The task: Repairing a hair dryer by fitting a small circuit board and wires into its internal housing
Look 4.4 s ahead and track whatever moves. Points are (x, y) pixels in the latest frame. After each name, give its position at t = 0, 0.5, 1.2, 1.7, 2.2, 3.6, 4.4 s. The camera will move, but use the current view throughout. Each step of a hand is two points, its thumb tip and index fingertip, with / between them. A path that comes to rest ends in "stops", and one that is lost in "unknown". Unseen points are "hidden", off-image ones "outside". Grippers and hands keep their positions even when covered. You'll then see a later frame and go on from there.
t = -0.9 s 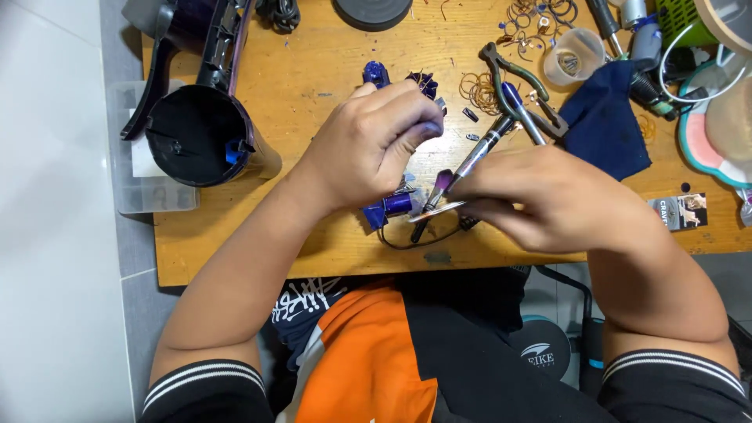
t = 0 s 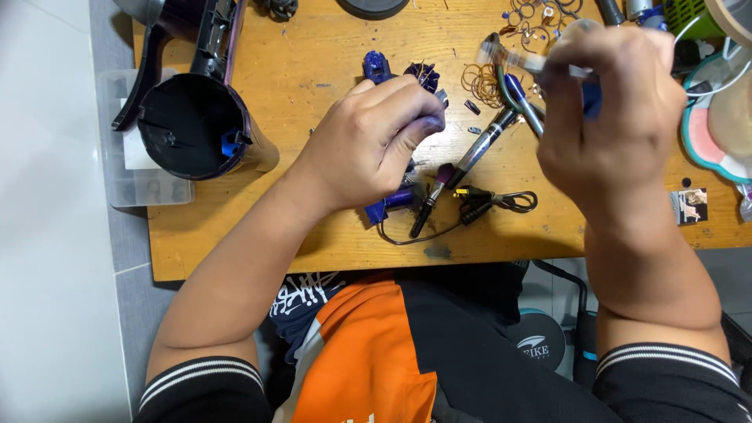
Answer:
slim metallic hand tool: (526, 61) (478, 89) (439, 210) (497, 97) (476, 135) (503, 71) (511, 46)
left hand: (428, 120)/(434, 125) (437, 135)/(440, 141) (429, 127)/(432, 130) (433, 151)/(435, 160) (433, 138)/(436, 140) (427, 142)/(432, 153) (454, 167)/(461, 177)
right hand: (566, 58)/(560, 59) (497, 100)/(485, 91) (467, 206)/(440, 201) (538, 61)/(527, 53) (473, 123)/(495, 133) (512, 79)/(508, 75) (545, 57)/(532, 41)

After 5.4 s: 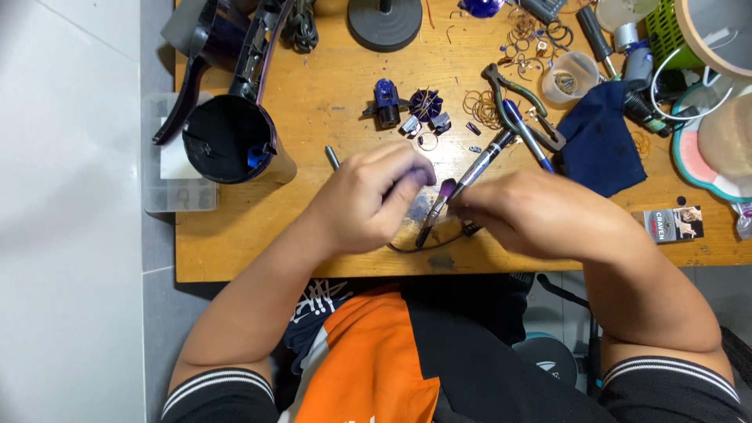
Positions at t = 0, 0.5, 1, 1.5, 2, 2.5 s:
slim metallic hand tool: (458, 208) (436, 272) (496, 116) (478, 145) (460, 173) (441, 202)
left hand: (421, 168)/(432, 183) (386, 194)/(393, 200) (408, 214)/(407, 222) (402, 198)/(403, 207) (384, 191)/(393, 204) (397, 200)/(397, 210)
right hand: (479, 209)/(465, 223) (462, 268)/(438, 260) (502, 128)/(488, 117) (472, 134)/(459, 132) (462, 221)/(440, 230) (457, 200)/(445, 211)

